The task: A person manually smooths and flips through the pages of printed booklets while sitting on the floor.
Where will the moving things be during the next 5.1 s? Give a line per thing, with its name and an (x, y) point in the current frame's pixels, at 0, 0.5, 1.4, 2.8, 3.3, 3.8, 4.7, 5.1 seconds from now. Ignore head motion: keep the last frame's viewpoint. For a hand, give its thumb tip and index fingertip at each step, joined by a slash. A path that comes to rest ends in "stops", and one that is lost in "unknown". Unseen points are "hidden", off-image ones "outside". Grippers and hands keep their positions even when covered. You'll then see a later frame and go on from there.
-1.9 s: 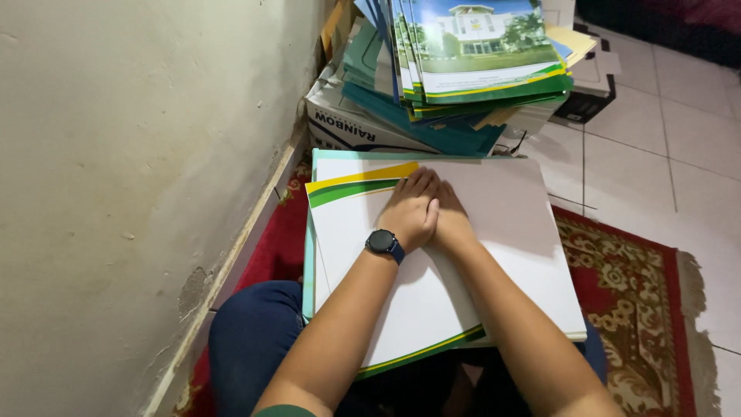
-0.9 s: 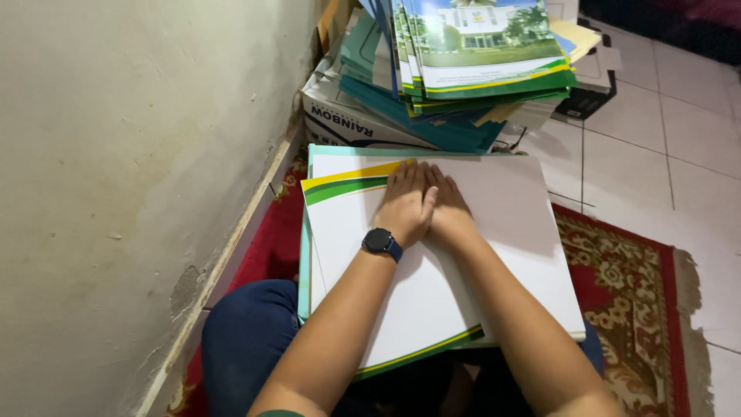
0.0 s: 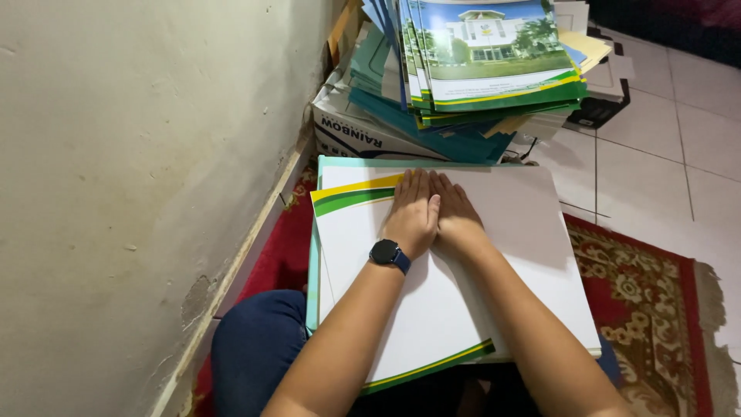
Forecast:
left hand: (438, 199)/(426, 175) (433, 200)/(420, 174) (436, 207)/(428, 181) (452, 202)/(427, 177) (447, 196)/(426, 176) (435, 201)/(425, 176) (441, 275)/(455, 265) (435, 255)/(437, 242)
right hand: (423, 221)/(424, 180) (452, 312)/(460, 274) (432, 251)/(438, 217) (441, 281)/(442, 245) (416, 229)/(418, 190) (434, 269)/(440, 234) (456, 322)/(470, 282) (474, 309)/(485, 280)

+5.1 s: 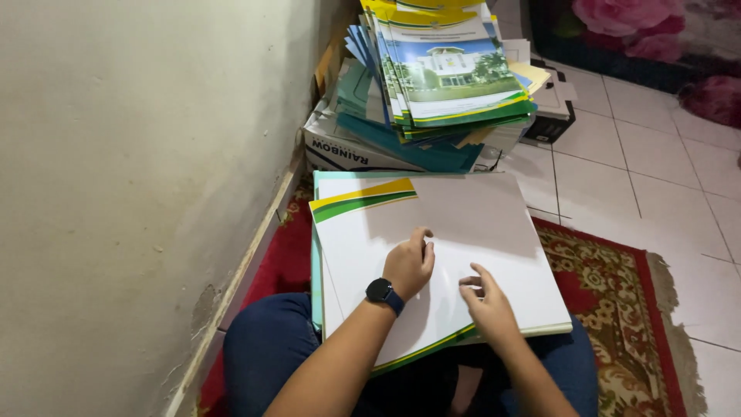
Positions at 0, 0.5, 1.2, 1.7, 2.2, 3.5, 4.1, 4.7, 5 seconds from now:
green and yellow printed folder: (388, 276) (390, 275) (506, 207) (447, 232) (480, 232) (457, 78) stops
green and yellow printed folder: (480, 241) (480, 241) (480, 241) (480, 241) (480, 241) (430, 251) stops
left hand: (427, 245)/(427, 235) (425, 241)/(426, 236) (445, 263)/(446, 268) (433, 260)/(434, 275) (441, 268)/(444, 277) (450, 283)/(441, 254) (454, 284)/(445, 251) (456, 273)/(454, 288) (450, 269)/(452, 287)
right hand: (465, 290)/(472, 267) (453, 279)/(455, 275) (559, 287)/(560, 293) (479, 330)/(494, 352) (515, 340)/(507, 340) (545, 293)/(554, 279) (543, 295)/(557, 288) (523, 297)/(522, 276) (561, 294)/(559, 275)

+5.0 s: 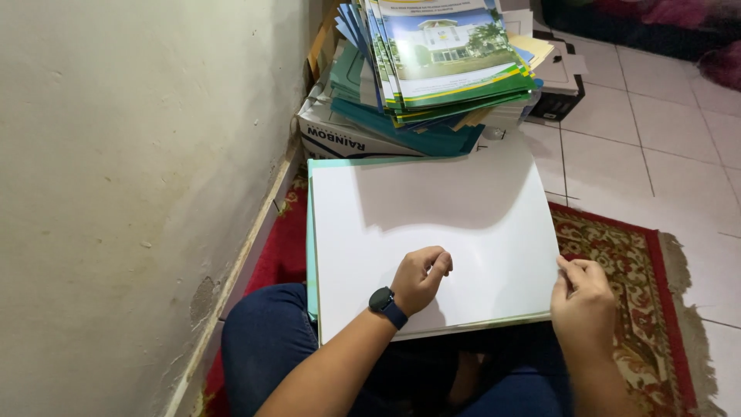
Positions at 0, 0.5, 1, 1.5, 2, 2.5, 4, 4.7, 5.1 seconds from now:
green and yellow printed folder: (431, 237) (433, 241) (444, 226) (401, 247) (386, 263) (379, 267) (387, 267) stops
left hand: (446, 256)/(448, 275) (438, 247)/(445, 268) (425, 241)/(427, 267) (357, 224)/(355, 232) (338, 249)/(300, 213) (419, 208)/(414, 185) (395, 203)/(389, 175) (399, 197)/(387, 174) (399, 198)/(390, 174)
right hand: (563, 282)/(562, 262) (559, 283)/(562, 256) (601, 279)/(611, 265) (465, 292)/(462, 269) (438, 297)/(446, 262) (436, 292)/(442, 256) (421, 245)/(424, 212) (399, 192)/(399, 166) (423, 241)/(424, 211)

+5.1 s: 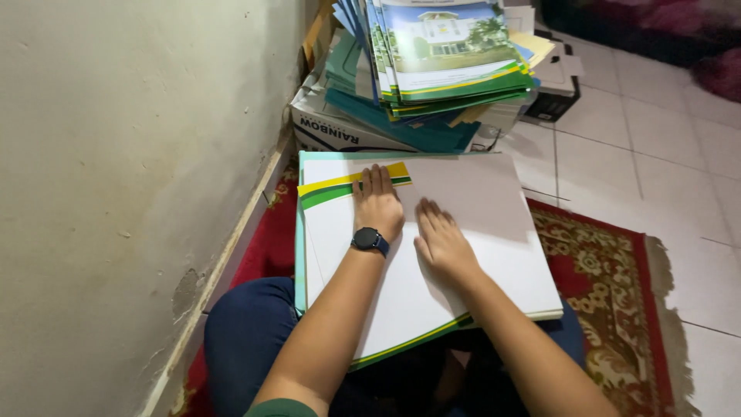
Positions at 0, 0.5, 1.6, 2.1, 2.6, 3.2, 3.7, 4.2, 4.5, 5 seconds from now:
green and yellow printed folder: (382, 264) (383, 266) (375, 261) (382, 270) (366, 263) (370, 257) (373, 259) (379, 262) (380, 263) (500, 219)
left hand: (392, 193)/(383, 168) (396, 192)/(383, 169) (392, 191)/(382, 170) (393, 194)/(380, 174) (415, 210)/(412, 185) (430, 201)/(420, 169) (479, 309)/(493, 263) (408, 231)/(404, 250) (416, 241)/(404, 276) (428, 249)/(417, 272)
right hand: (416, 237)/(417, 207) (410, 227)/(411, 195) (432, 285)/(435, 249) (395, 196)/(397, 167) (422, 276)/(432, 243) (439, 301)/(452, 265) (442, 286)/(431, 250) (440, 290)/(460, 267) (445, 279)/(453, 270) (535, 313)/(529, 302)

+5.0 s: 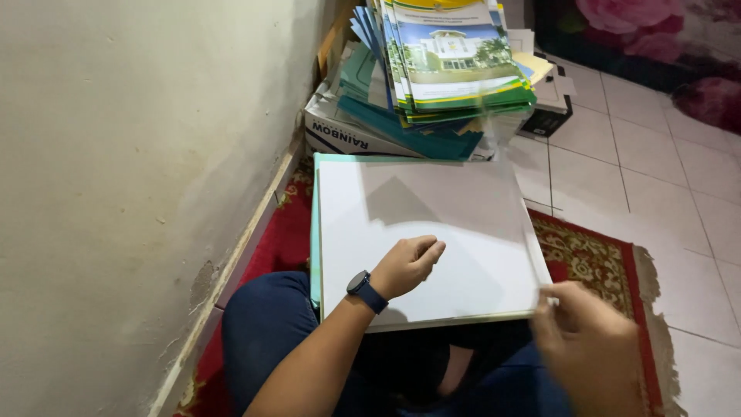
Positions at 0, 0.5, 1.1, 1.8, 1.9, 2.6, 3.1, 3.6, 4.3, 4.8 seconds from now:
green and yellow printed folder: (515, 214) (468, 245) (478, 186) (499, 79) (486, 67) (468, 69) stops
green and yellow printed folder: (428, 237) (428, 237) (428, 237) (428, 237) (428, 237) (428, 232) (445, 232) (436, 221) (371, 264) (373, 259)
left hand: (441, 246)/(430, 268) (432, 250)/(429, 262) (421, 231)/(428, 241) (423, 244)/(423, 246) (421, 252)/(427, 244) (450, 275)/(440, 245) (452, 278)/(446, 245) (399, 228)/(396, 205) (314, 264)/(296, 266) (406, 214)/(406, 191)
right hand: (547, 304)/(542, 293) (456, 307)/(466, 339) (502, 316)/(492, 306) (511, 155)/(509, 162) (494, 120)/(494, 127) (525, 269)/(543, 258) (554, 273)/(553, 253) (490, 282)/(485, 254) (423, 285)/(423, 253) (419, 291)/(419, 258)

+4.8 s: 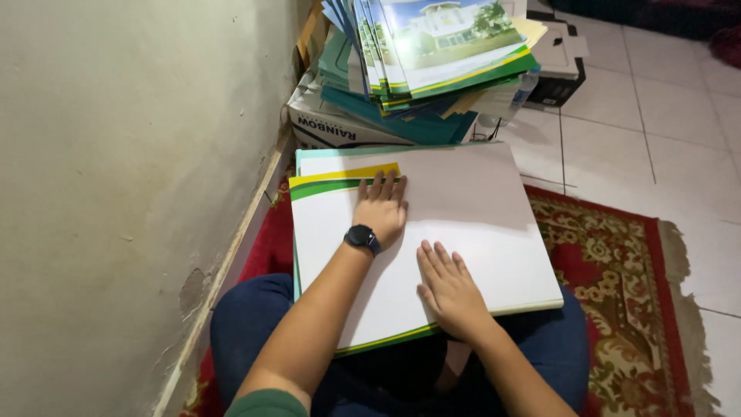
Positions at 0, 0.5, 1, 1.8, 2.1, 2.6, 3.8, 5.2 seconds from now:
left hand: (403, 205)/(402, 180) (409, 199)/(399, 176) (402, 198)/(398, 173) (405, 191)/(392, 174) (405, 185)/(389, 166) (406, 184)/(383, 161) (396, 177)/(384, 161) (396, 176)/(383, 159)
right hand: (417, 285)/(417, 250) (436, 334)/(422, 258) (397, 243)/(404, 212) (397, 218)/(395, 177) (406, 241)/(408, 208) (391, 192)/(383, 162) (395, 219)/(398, 178) (411, 266)/(420, 232)

